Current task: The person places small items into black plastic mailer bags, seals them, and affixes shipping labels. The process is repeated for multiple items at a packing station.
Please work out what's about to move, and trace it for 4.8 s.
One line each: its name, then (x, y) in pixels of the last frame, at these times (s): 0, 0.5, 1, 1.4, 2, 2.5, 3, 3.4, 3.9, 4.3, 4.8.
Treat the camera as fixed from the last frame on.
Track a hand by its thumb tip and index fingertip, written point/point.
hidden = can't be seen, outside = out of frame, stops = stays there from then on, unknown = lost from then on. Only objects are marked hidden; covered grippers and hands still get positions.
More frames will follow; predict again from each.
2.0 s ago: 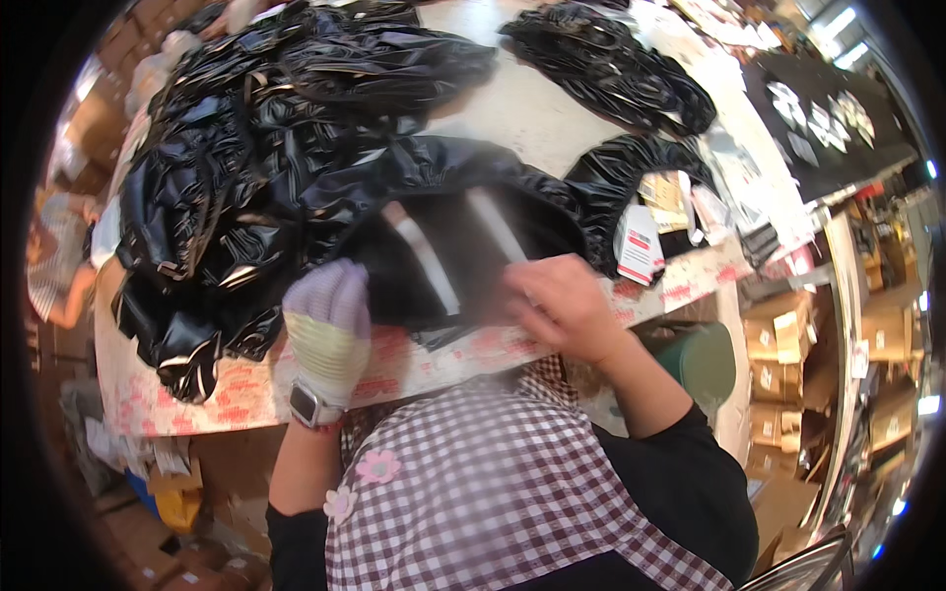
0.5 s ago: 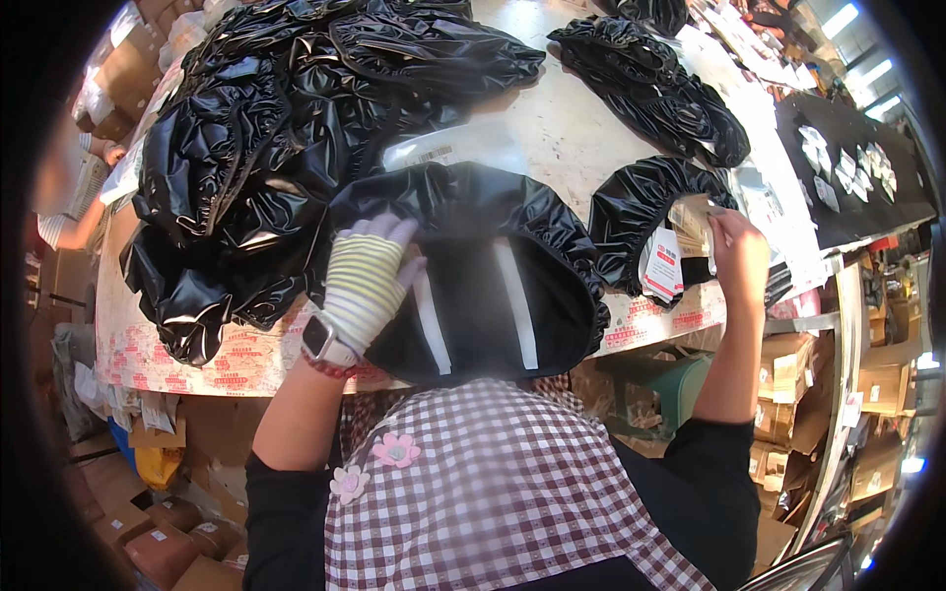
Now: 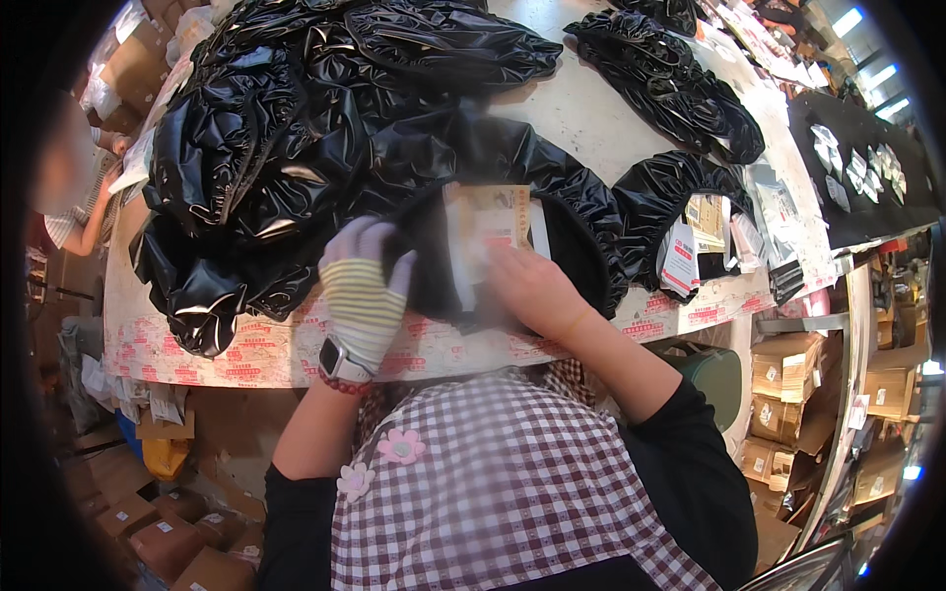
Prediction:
black glossy seat cover: (480, 222) (456, 226) (431, 237) (522, 221) (491, 213) (479, 258) (490, 233) (491, 248) (480, 199) (493, 198) (560, 238)
pale grey plastic mailer bag: (470, 133) (470, 133) (470, 133) (470, 133) (470, 133) (470, 133) (470, 133) (470, 133) (470, 133) (470, 133) (479, 206)
left hand: (403, 255)/(387, 224) (378, 252)/(364, 256) (370, 276)/(351, 261) (547, 320)/(545, 265) (513, 318)/(521, 281) (479, 237)/(490, 193) (450, 220)/(461, 182) (477, 303)/(499, 267) (417, 179)/(410, 159) (427, 230)/(423, 220) (487, 288)/(476, 267)
right hand: (502, 285)/(499, 273) (510, 268)/(500, 250) (509, 221)/(519, 171) (591, 281)/(593, 262) (467, 278)/(465, 271) (492, 350)/(469, 291) (517, 254)/(513, 243) (529, 250)/(534, 235) (516, 225)/(501, 168) (528, 225)/(520, 175) (590, 271)/(585, 219)

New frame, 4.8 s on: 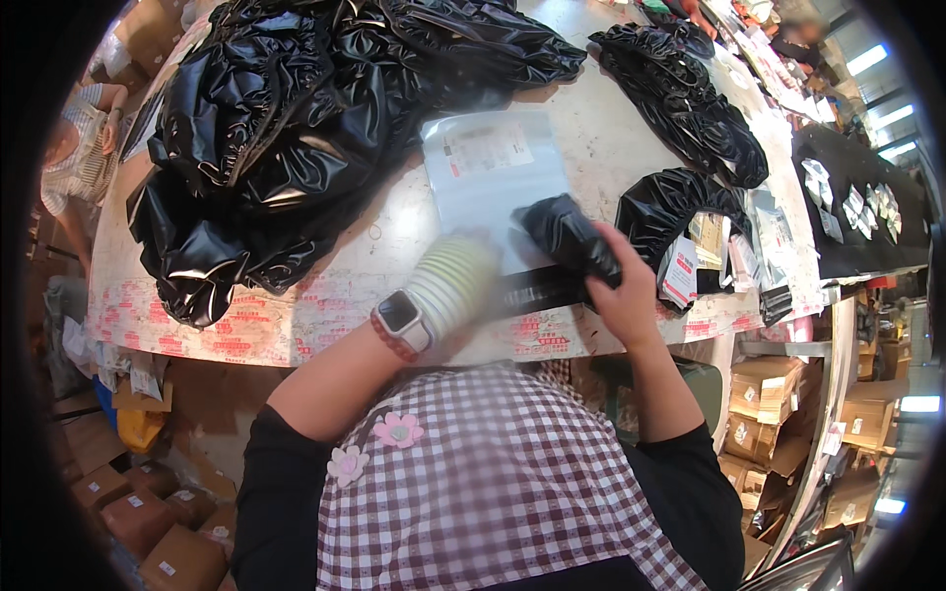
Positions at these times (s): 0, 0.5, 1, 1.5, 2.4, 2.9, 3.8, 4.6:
black glossy seat cover: (571, 239) (602, 274) (532, 278) (518, 264) hidden hidden hidden hidden
pale grey plastic mailer bag: (498, 199) (503, 203) (510, 195) (504, 194) (509, 218) (517, 219) (532, 198) hidden
left hand: (494, 281)/(485, 260) (496, 313)/(503, 285) (505, 241)/(508, 233) (483, 269)/(484, 256) (463, 296)/(471, 291) (441, 315)/(474, 288) (443, 236)/(440, 191) (389, 176)/(379, 125)
right hand: (596, 275)/(597, 224) (613, 314)/(631, 263) (542, 319)/(526, 264) (535, 258)/(551, 231) (476, 333)/(478, 324) (696, 380)/(698, 377) (522, 240)/(521, 245) (536, 303)/(532, 264)

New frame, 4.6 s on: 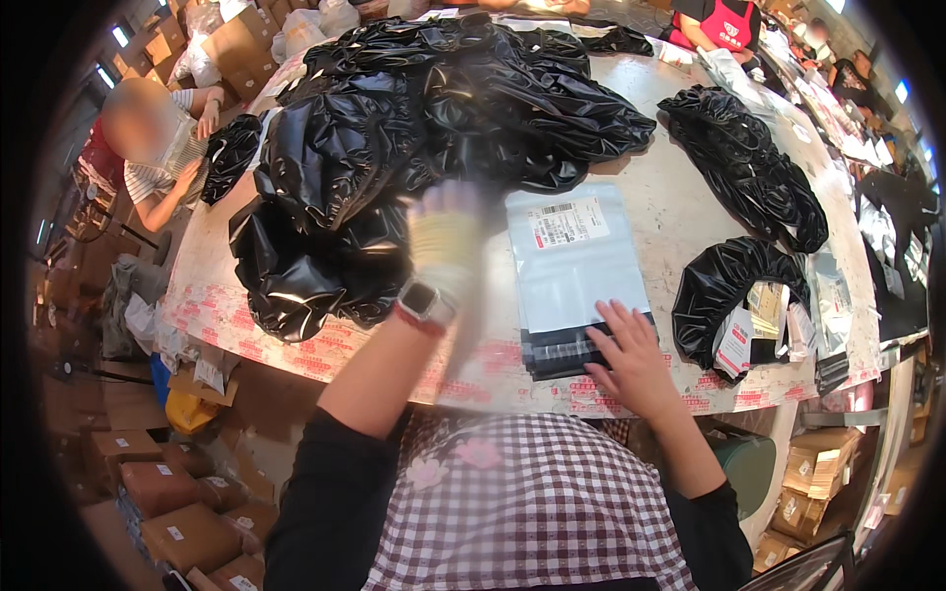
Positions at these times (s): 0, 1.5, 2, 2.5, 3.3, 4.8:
black glossy seat cover: (495, 148) (544, 248) (540, 257) (524, 266) (574, 274) (577, 291)
left hand: (472, 238)/(465, 191) (592, 322)/(581, 297) (590, 290)/(569, 288) (483, 205)/(492, 173) (441, 279)/(448, 233) (486, 357)/(493, 324)
right hand: (596, 364)/(594, 329) (561, 392)/(563, 367) (612, 293)/(617, 277) (540, 344)/(548, 322) (696, 287)/(699, 242) (722, 370)/(728, 359)

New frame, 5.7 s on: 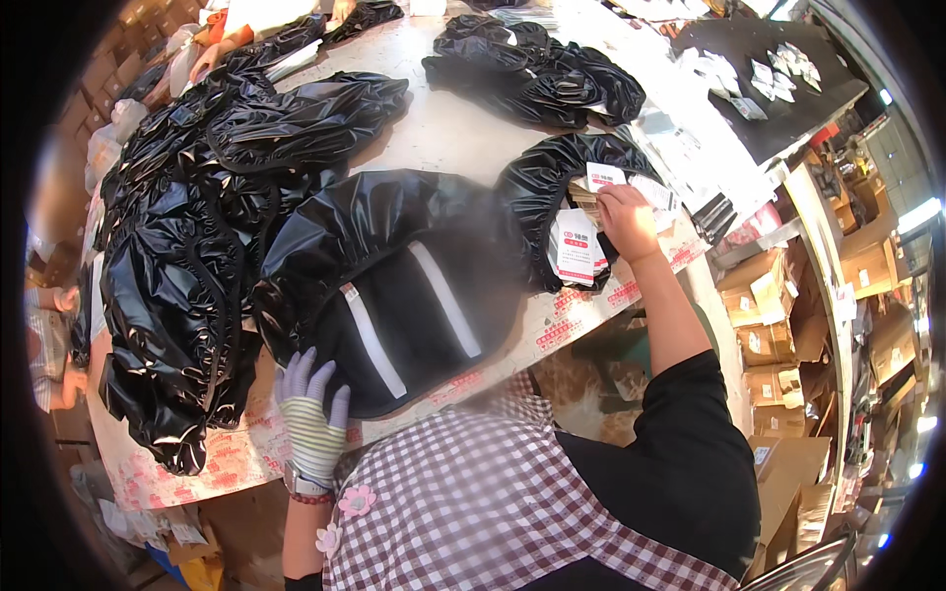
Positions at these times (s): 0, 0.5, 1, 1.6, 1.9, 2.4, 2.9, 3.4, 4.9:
black glossy seat cover: (392, 288) (384, 292) (371, 286) (369, 283) (392, 276) (399, 277) (359, 271) (375, 303) (388, 326)
printed insert cards: (606, 180) (401, 261) (378, 291) (364, 296) hidden hidden hidden hidden hidden
left hand: (339, 391)/(328, 362) (325, 310)/(320, 301) (317, 360)/(275, 347) (295, 320)/(268, 302) (396, 289)/(361, 234) (436, 310)/(399, 258) (439, 335)/(437, 297) (367, 320)/(369, 276) (339, 289)/(332, 266)
right hand: (600, 204)/(600, 197) (459, 304)/(458, 295) (406, 325)/(398, 319) (375, 288)/(371, 248) (487, 270)/(517, 284) (468, 249)/(487, 257) (369, 345)/(381, 330) (416, 362)/(389, 349) (429, 312)/(392, 278)

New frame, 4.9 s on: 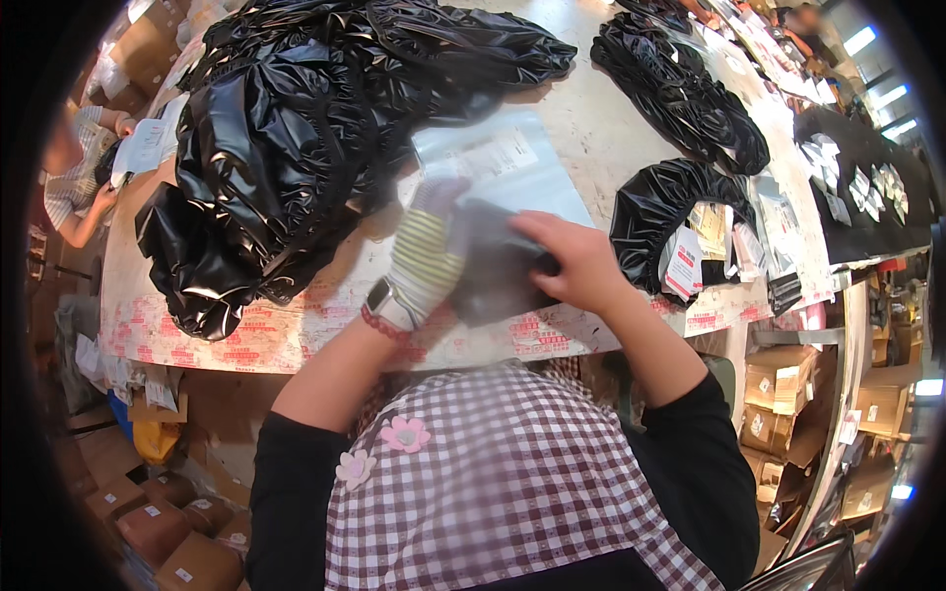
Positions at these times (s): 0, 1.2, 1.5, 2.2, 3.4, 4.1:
pale grey plastic mailer bag: (503, 177) (497, 188) (496, 182) (498, 207) (474, 218) hidden
left hand: (466, 208)/(468, 183) (489, 271)/(484, 256) (478, 272)/(479, 269) (454, 292)/(453, 287) (428, 260)/(409, 219) (291, 183)/(251, 156)
right hand: (541, 266)/(522, 219) (507, 279)/(529, 235) (479, 219)/(489, 186) (477, 324)/(474, 314) (513, 246)/(515, 247) (731, 207)/(754, 185)

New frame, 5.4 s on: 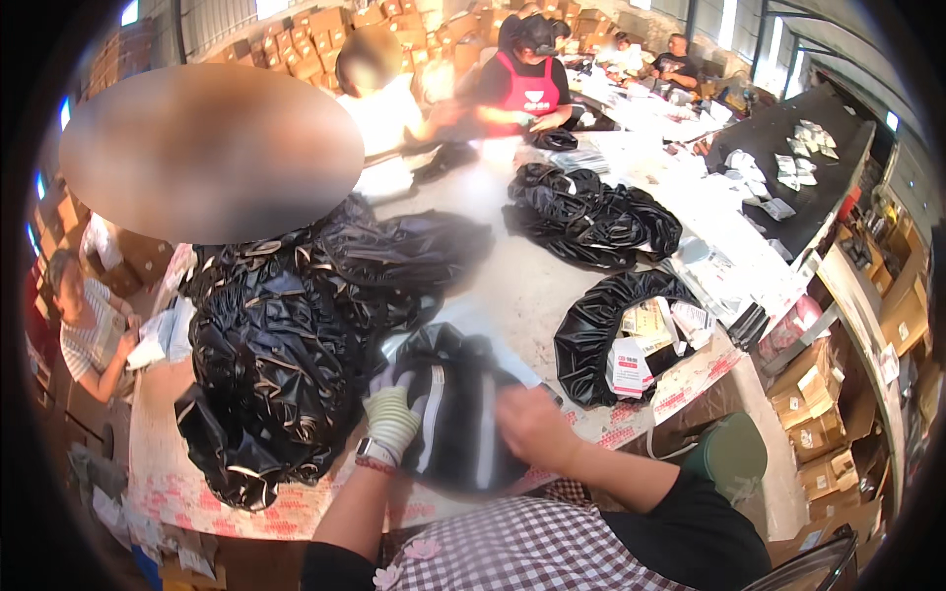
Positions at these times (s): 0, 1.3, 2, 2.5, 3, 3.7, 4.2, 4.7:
black glossy seat cover: (455, 411) (482, 400) (479, 402) (476, 409) (463, 404) (471, 405) (454, 400) (455, 428)
printed insert cards: hidden (624, 364) (645, 315) (630, 312) (472, 402) hidden hidden hidden
left hand: (420, 406)/(409, 378) (461, 487)/(453, 443) (462, 494)/(454, 452) (422, 440)/(406, 405) (406, 443)/(384, 422) (498, 424)/(468, 380) (512, 457)/(500, 427) (453, 449)/(445, 399)
right hand: (502, 425)/(498, 407) (627, 399)/(625, 371) (647, 339)/(642, 329) (638, 334)/(642, 334) (486, 426)/(481, 421) (516, 454)/(513, 440) (457, 465)/(462, 459) (495, 480)/(469, 459)

